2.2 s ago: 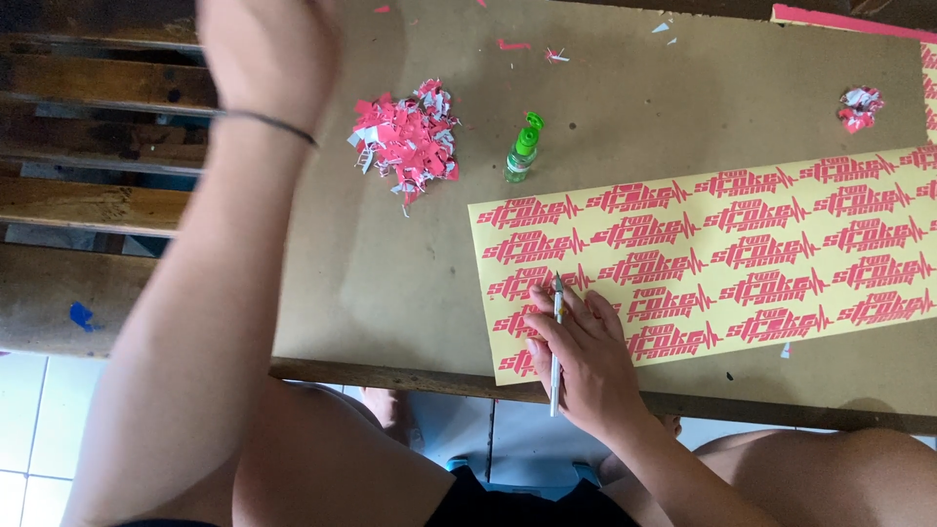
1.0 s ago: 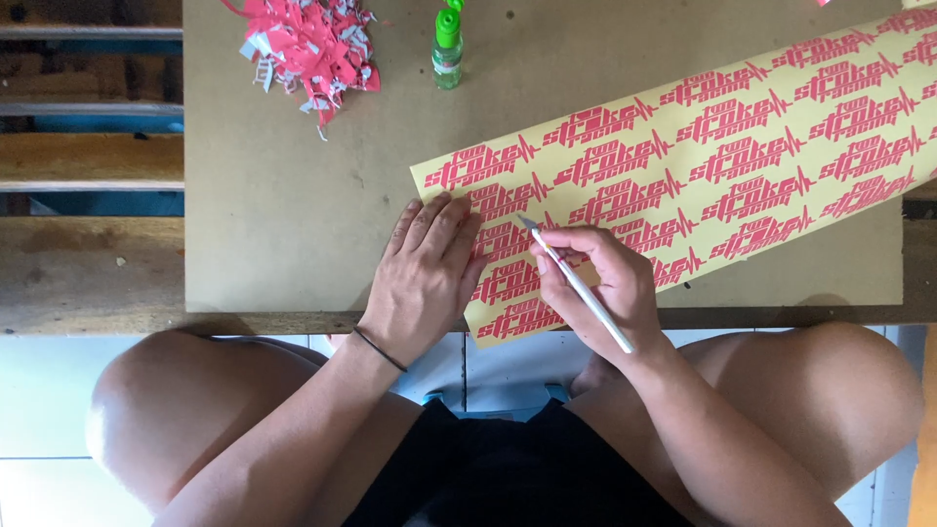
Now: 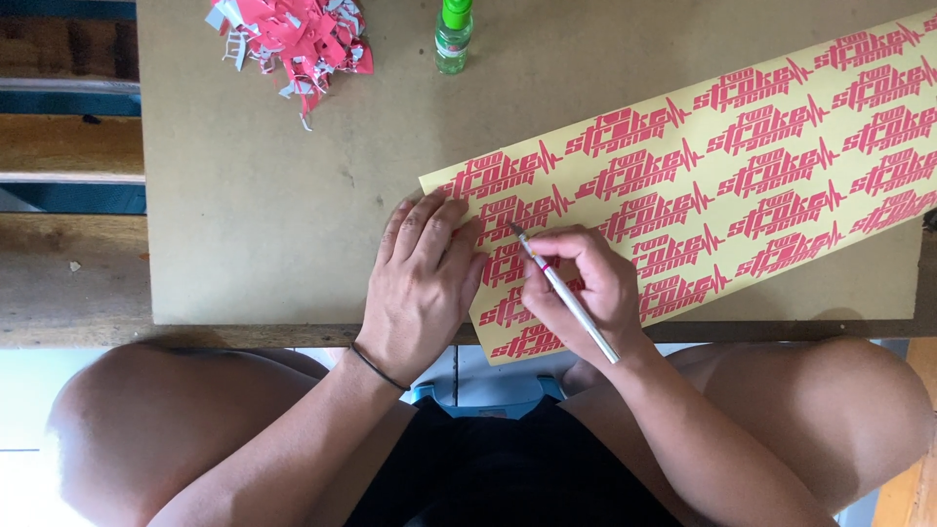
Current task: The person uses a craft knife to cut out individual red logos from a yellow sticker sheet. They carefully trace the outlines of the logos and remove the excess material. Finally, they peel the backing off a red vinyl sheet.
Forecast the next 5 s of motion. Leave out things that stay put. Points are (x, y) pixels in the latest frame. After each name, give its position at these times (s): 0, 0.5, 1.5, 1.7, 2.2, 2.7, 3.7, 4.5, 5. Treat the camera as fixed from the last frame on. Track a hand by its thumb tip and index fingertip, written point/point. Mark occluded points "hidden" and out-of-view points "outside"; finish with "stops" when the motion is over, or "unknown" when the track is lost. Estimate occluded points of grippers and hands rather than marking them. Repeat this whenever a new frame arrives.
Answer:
silver craft knife: (567, 294) (555, 299) (554, 299) (556, 300) (555, 298) (559, 300) (561, 305) (579, 298) (586, 275)
left hand: (484, 254)/(475, 224) (484, 262)/(472, 229) (484, 264)/(474, 230) (483, 261)/(473, 230) (483, 263)/(475, 231) (484, 261)/(474, 230) (488, 262)/(487, 240) (473, 232)/(468, 238) (470, 218)/(466, 220)
right hand: (534, 271)/(533, 248) (506, 271)/(517, 268) (510, 274)/(517, 269) (511, 274)/(519, 270) (513, 270)/(519, 269) (516, 273)/(521, 270) (523, 276)/(523, 273) (538, 279)/(536, 272) (548, 255)/(556, 229)

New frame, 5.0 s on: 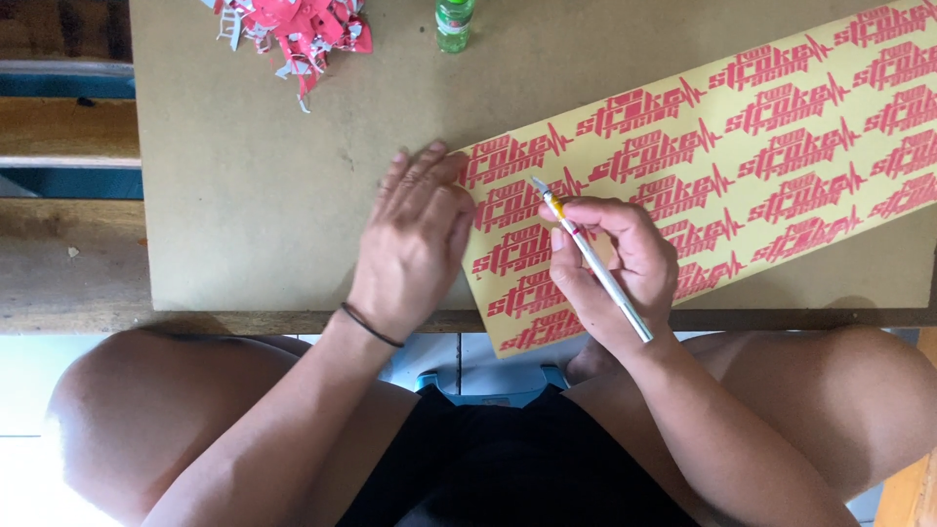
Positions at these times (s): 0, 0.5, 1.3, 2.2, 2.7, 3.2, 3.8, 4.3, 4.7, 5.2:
silver craft knife: (591, 259) (568, 266) (564, 270) (620, 209) (617, 233) (598, 203) (601, 202) (618, 206) (554, 343) (543, 353)
yellow sticker sheet with red logos: (786, 152) (786, 152) (786, 152) (762, 148) (720, 128) (719, 123) (730, 122) stops
left hand: (473, 201)/(469, 204) (495, 223)/(488, 210) (498, 221)/(493, 204) (495, 257)/(488, 257) (401, 161)/(391, 166) (450, 243)/(442, 236) (429, 216)/(420, 213) (456, 242)/(447, 235) (458, 277)/(455, 273) (447, 300)/(458, 287)
right hand: (553, 239)/(561, 211) (537, 237)/(540, 232) (531, 240)/(539, 236) (585, 185)/(583, 176) (576, 208)/(587, 192) (556, 183)/(562, 165) (562, 177)/(568, 160) (583, 180)/(585, 161) (508, 314)/(511, 306) (503, 317)/(509, 318)

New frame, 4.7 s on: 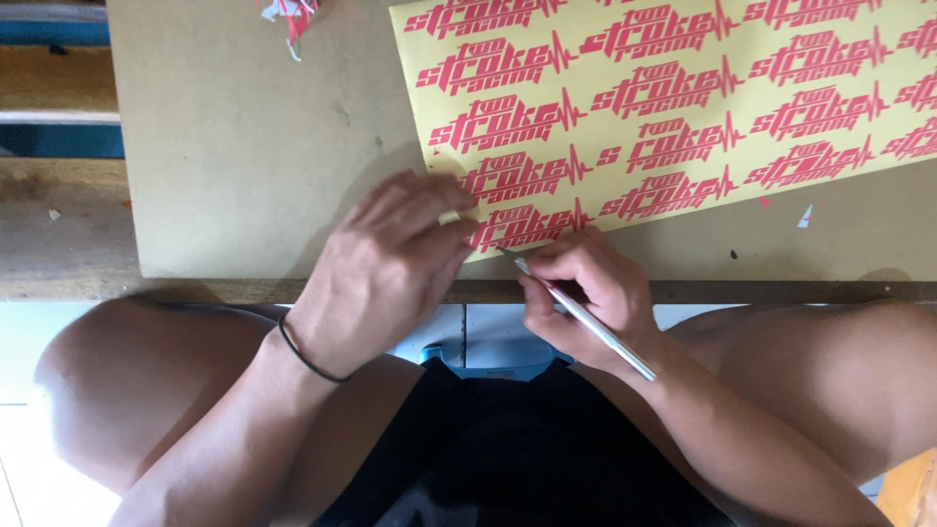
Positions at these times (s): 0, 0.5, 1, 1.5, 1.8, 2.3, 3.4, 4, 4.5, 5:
silver craft knife: (578, 312) (565, 322) (564, 319) (566, 321) (564, 319) (567, 318) (721, 269) (515, 238) (503, 225) (505, 224)
left hand: (479, 237)/(475, 232) (464, 262)/(475, 248) (467, 254)/(473, 249) (469, 257)/(472, 248) (464, 257)/(487, 239) (469, 260)/(496, 234) (491, 273)/(498, 226) (423, 214)/(413, 165) (413, 207)/(421, 168) (412, 205)/(424, 171)
right hand: (528, 279)/(533, 271) (522, 282)/(531, 284) (519, 281)/(530, 281) (519, 282)/(533, 283) (519, 281)/(532, 280) (522, 282)/(534, 280) (661, 214)/(681, 199) (477, 233)/(488, 207) (467, 226)/(479, 206) (477, 217)/(480, 206)

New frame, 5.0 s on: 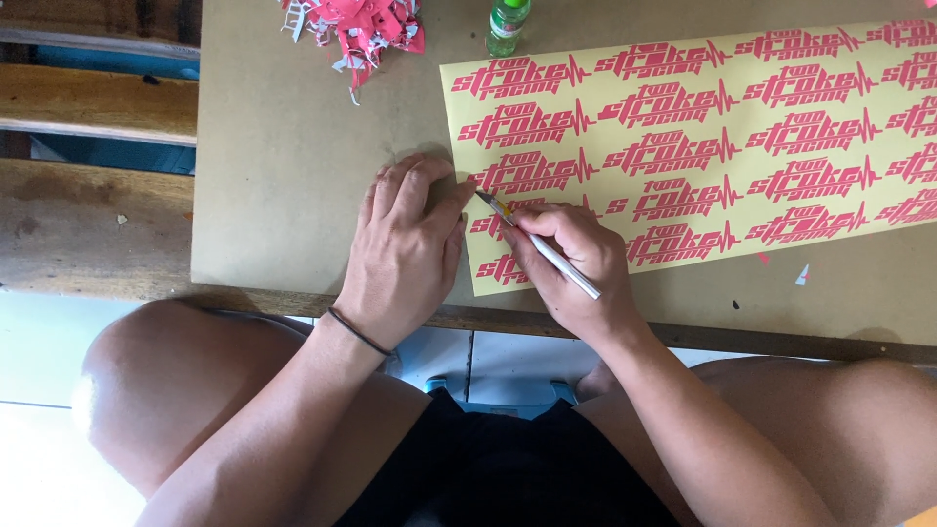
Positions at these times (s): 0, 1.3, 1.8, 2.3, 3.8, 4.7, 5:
silver craft knife: (539, 243) (635, 222) (896, 187) (633, 242) (634, 240) (649, 233) (679, 220)
yellow sticker sheet with red logos: (802, 132) (802, 132) (830, 116) (821, 128) (826, 114) stops
left hand: (456, 221)/(469, 192) (485, 205)/(475, 214) (483, 215)/(485, 208) (488, 199)/(485, 210) (536, 170)/(529, 171) (552, 192)/(548, 190) (509, 132)/(504, 133)
right hand: (514, 235)/(518, 225) (595, 213)/(588, 203) (895, 153)/(874, 123) (588, 224)/(605, 198) (591, 218)/(590, 207) (598, 222)/(596, 216) (632, 206)/(633, 192)

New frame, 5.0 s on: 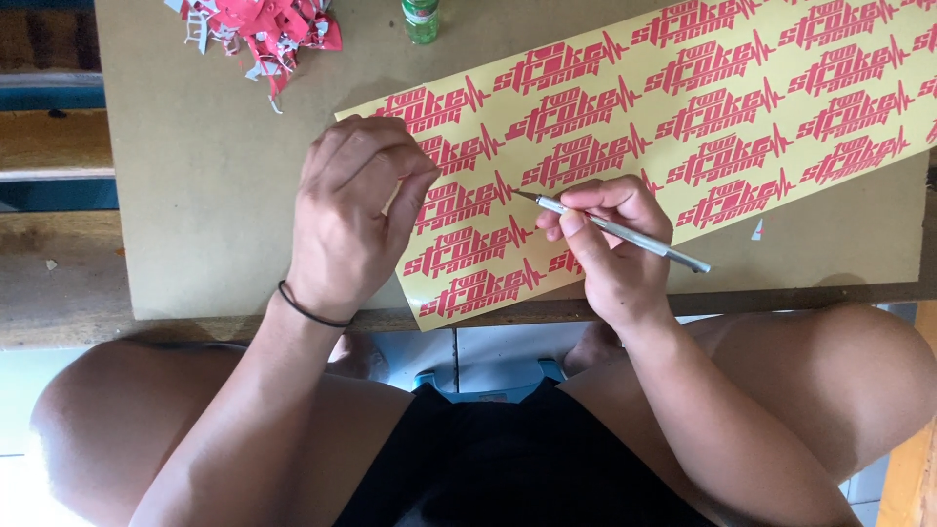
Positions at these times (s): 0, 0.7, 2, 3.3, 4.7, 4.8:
silver craft knife: (612, 228) (622, 299) (588, 309) (594, 295) (674, 231) (645, 225)
yellow sticker sheet with red logos: (713, 116) (713, 116) (713, 116) (713, 116) (693, 155) (661, 145)
left hand: (430, 168)/(426, 168) (516, 245)/(509, 235) (514, 239)/(513, 233) (399, 148)/(386, 156) (427, 220)/(419, 223) (389, 207)/(389, 215)
right hand: (565, 222)/(564, 207) (563, 268)/(574, 246) (548, 265)/(557, 267) (544, 264)/(555, 247) (622, 191)/(640, 179) (593, 189)/(606, 175)

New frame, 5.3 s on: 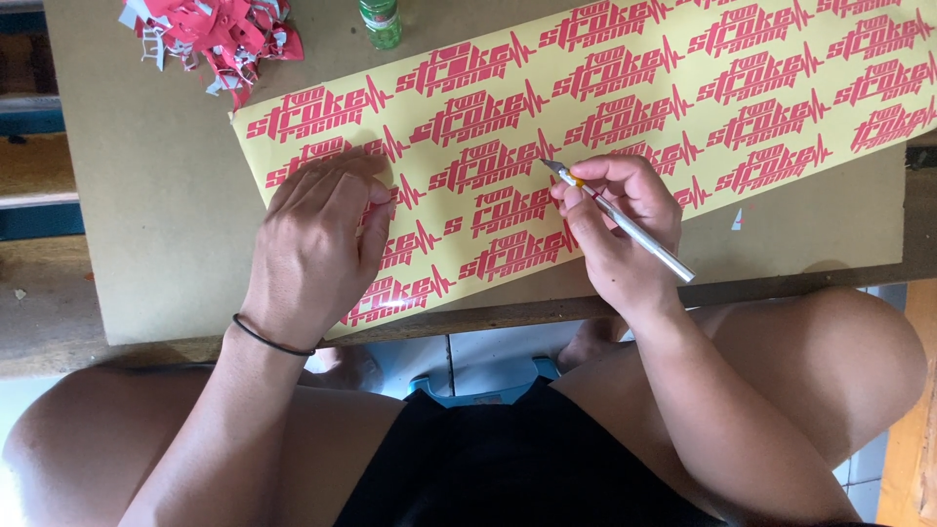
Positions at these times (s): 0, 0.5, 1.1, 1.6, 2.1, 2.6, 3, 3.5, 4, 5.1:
silver craft knife: (618, 218) (610, 227) (600, 201) (536, 206) (536, 202) (564, 175) (545, 179) (543, 174) (559, 187) (528, 178)
yellow sticker sheet with red logos: (615, 126) (625, 130) (615, 104) (605, 100) stops
left hand: (382, 202)/(374, 205) (402, 207)/(387, 195) (458, 196)/(453, 162) (467, 144)/(464, 120) (468, 135)/(473, 121) (466, 144)/(466, 123) (459, 144)/(467, 116) (460, 145)/(468, 117) (449, 122)/(449, 119) (447, 137)/(449, 114)
right hand: (565, 192)/(575, 172) (557, 208)/(564, 185) (551, 175)/(558, 149) (508, 173)/(515, 163) (502, 163)/(509, 164) (532, 150)/(539, 138) (520, 150)/(526, 145) (520, 147)/(524, 144) (514, 162)/(519, 152) (491, 154)/(490, 147)

